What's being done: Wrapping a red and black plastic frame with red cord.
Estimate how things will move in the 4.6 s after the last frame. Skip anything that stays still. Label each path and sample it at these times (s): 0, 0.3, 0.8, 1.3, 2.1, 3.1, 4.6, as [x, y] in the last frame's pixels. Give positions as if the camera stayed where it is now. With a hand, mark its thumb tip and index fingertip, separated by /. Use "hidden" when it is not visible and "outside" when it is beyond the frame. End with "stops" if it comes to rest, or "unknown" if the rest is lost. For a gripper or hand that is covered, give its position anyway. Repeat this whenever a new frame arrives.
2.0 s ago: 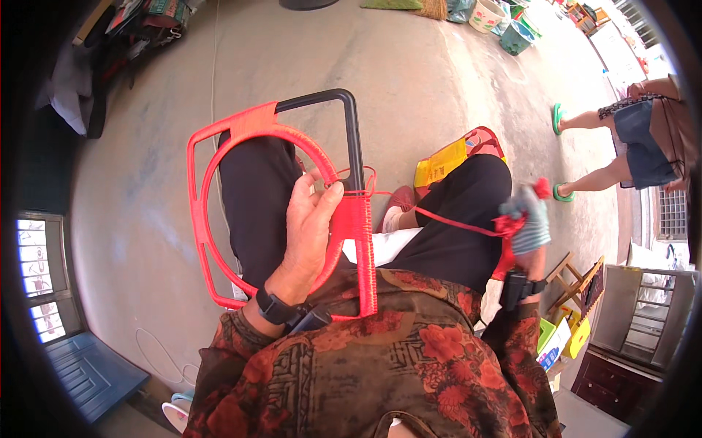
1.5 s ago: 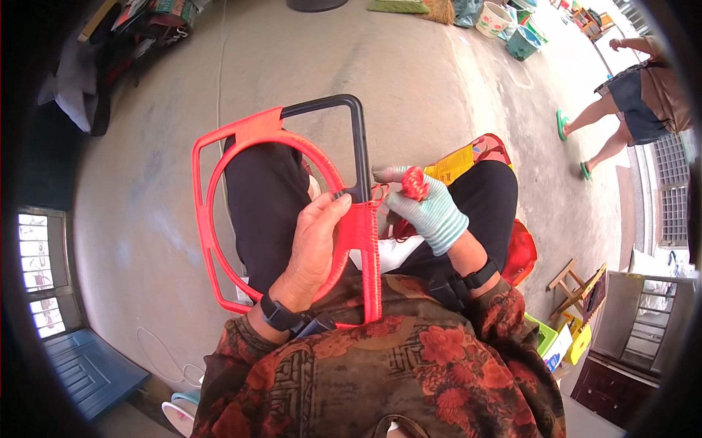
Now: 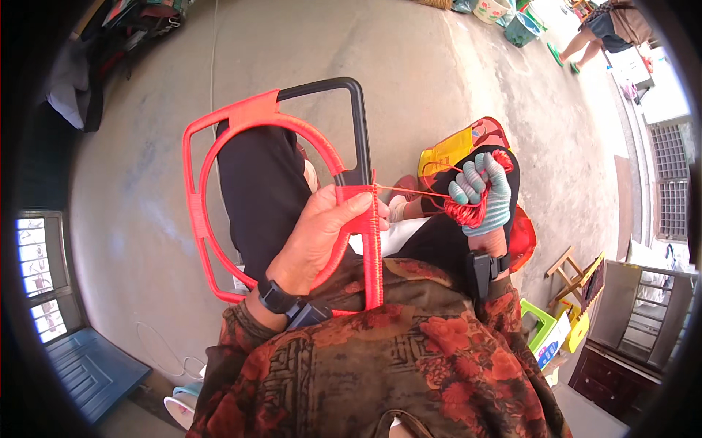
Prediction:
bundle of red cord: [476, 195] [477, 193] [417, 181] [389, 214] [408, 183] [410, 196] [465, 177]
left hand: [368, 195]/[378, 192] [361, 189]/[377, 189] [366, 192]/[374, 188] [377, 188]/[381, 184] [367, 189]/[377, 198] [332, 185]/[337, 191] [366, 170]/[374, 181]
right hand: [495, 156]/[491, 177] [488, 157]/[479, 172] [386, 167]/[389, 183] [393, 194]/[397, 186] [376, 181]/[379, 187] [382, 203]/[385, 190] [457, 159]/[460, 153]

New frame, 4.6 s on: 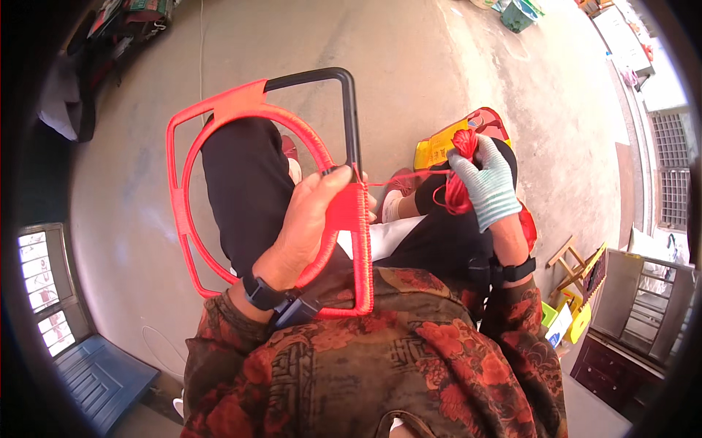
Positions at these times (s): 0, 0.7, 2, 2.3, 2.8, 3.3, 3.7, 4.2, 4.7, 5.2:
bundle of red cord: [461, 173] [331, 153] [485, 177] [532, 216] [399, 171] [427, 208] [479, 201] [465, 188] [402, 205] [407, 200]
left hand: [352, 172]/[363, 183] [308, 187]/[314, 173] [339, 191]/[355, 183] [335, 191]/[348, 181] [337, 196]/[353, 188] [341, 189]/[351, 177] [341, 191]/[352, 179] [341, 186]/[357, 183] [346, 183]/[357, 176] [358, 185]/[363, 183]
right hand: [452, 154]/[456, 147] [378, 180]/[376, 170] [535, 174]/[511, 147] [563, 194]/[551, 180] [371, 176]/[367, 167] [416, 203]/[412, 186] [449, 189]/[456, 182] [413, 183]/[422, 173] [382, 187]/[373, 164] [381, 171]/[390, 193]

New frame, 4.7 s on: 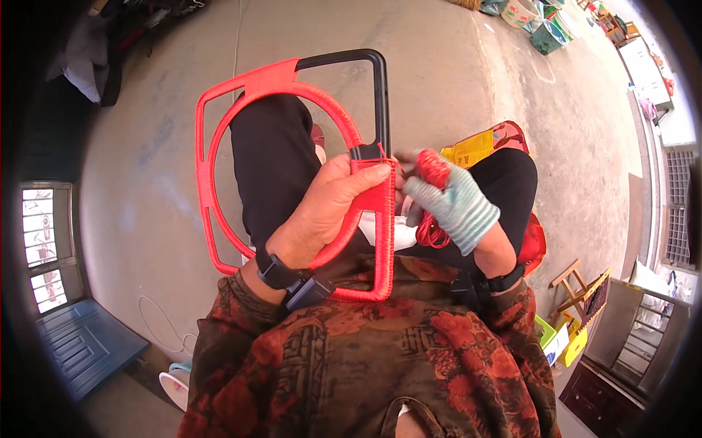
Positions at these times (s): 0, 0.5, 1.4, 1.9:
bundle of red cord: [432, 195] [442, 187] [555, 225] [442, 202]
left hand: [384, 166]/[393, 162] [392, 172]/[396, 171] [385, 170]/[386, 175] [351, 151]/[372, 163]
right hand: [416, 175]/[409, 154] [422, 157]/[426, 180] [584, 211]/[574, 200] [445, 220]/[434, 202]

